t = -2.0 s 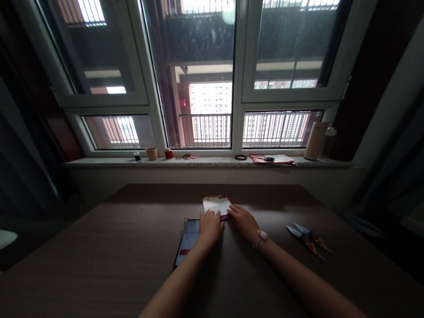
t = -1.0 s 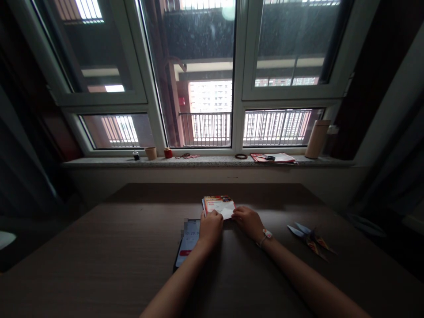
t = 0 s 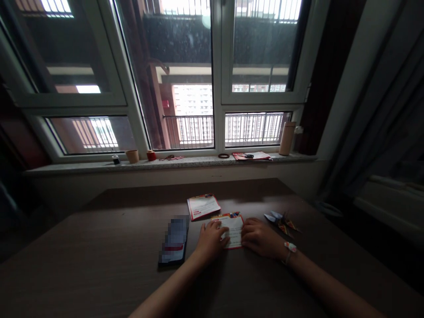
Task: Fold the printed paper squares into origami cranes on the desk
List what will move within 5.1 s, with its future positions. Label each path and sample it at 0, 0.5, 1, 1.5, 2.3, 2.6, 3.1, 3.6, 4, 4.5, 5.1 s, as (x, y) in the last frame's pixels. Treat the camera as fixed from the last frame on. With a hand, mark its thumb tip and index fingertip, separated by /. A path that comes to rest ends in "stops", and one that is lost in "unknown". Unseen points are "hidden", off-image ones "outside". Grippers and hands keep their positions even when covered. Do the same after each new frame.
left hand: (227, 239)/(228, 230) (231, 232)/(228, 221) (232, 234)/(226, 221) (231, 233)/(226, 221) (231, 236)/(223, 221) (230, 238)/(225, 225) (229, 253)/(229, 231) (228, 250)/(229, 234) (226, 232)/(229, 230) (225, 233)/(229, 223) (223, 233)/(228, 229)
right hand: (243, 243)/(242, 246) (240, 227)/(230, 218) (238, 232)/(235, 219) (241, 229)/(241, 216) (238, 235)/(241, 219) (238, 235)/(241, 217) (237, 250)/(232, 229) (241, 255)/(234, 232) (242, 234)/(238, 233) (243, 227)/(241, 217) (240, 231)/(241, 230)

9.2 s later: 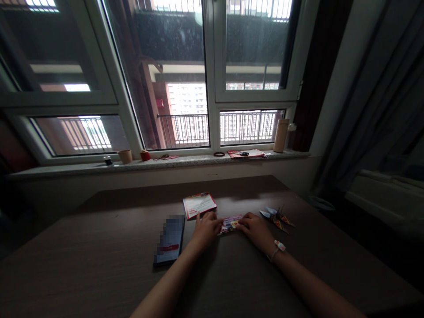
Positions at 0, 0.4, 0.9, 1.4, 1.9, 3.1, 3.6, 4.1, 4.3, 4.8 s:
left hand: (221, 225)/(225, 221) (221, 225)/(224, 221) (221, 227)/(223, 221) (226, 230)/(223, 220) (227, 231)/(223, 219) (226, 231)/(222, 220) (227, 228)/(224, 223) (231, 235)/(232, 226) stops
right hand: (237, 225)/(236, 225) (237, 225)/(236, 225) (237, 224)/(238, 225) (235, 227)/(233, 226) (232, 230)/(235, 224) (252, 228)/(239, 221) (242, 222)/(239, 219) (236, 221)/(232, 219) (235, 221)/(232, 220) (234, 230)/(232, 221)

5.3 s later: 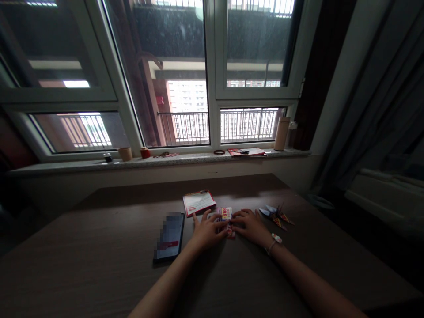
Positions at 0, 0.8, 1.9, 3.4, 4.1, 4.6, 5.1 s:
printed paper square: (228, 223) (227, 222) (229, 231) stops
left hand: (228, 231)/(229, 223) (228, 231)/(229, 222) (231, 240)/(230, 226) stops
right hand: (232, 228)/(229, 223) (234, 237)/(230, 223) (235, 232)/(235, 232) (230, 212)/(230, 213) (231, 214)/(230, 214) (232, 220)/(230, 214) (233, 220)/(231, 219)

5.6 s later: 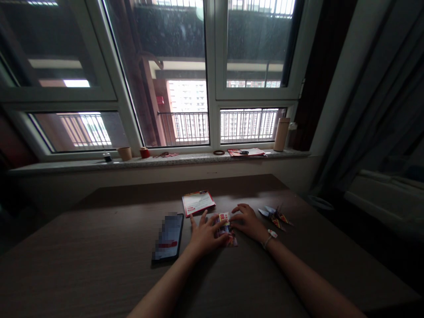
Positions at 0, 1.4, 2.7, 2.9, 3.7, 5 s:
left hand: (229, 235)/(227, 221) (225, 230)/(223, 217) (230, 238)/(226, 222) (230, 238)/(226, 222) (231, 245)/(227, 225) unknown
right hand: (231, 225)/(229, 222) (233, 241)/(227, 226) (230, 224)/(229, 224) (230, 223)/(229, 224) (230, 223)/(230, 225) (231, 217)/(230, 217)

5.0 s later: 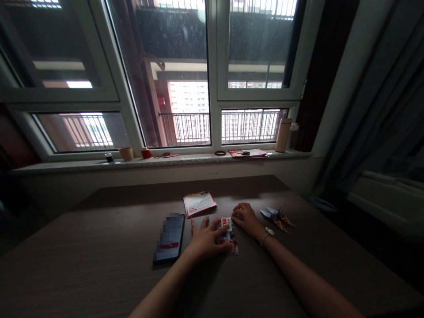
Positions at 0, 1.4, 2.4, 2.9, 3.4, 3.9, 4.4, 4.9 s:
right hand: (233, 218)/(232, 218) (232, 227)/(232, 221) (233, 236)/(230, 223) (230, 233)/(228, 226) (235, 244)/(229, 226) (235, 245)/(228, 226) (235, 228)/(234, 228) (235, 223)/(234, 222)

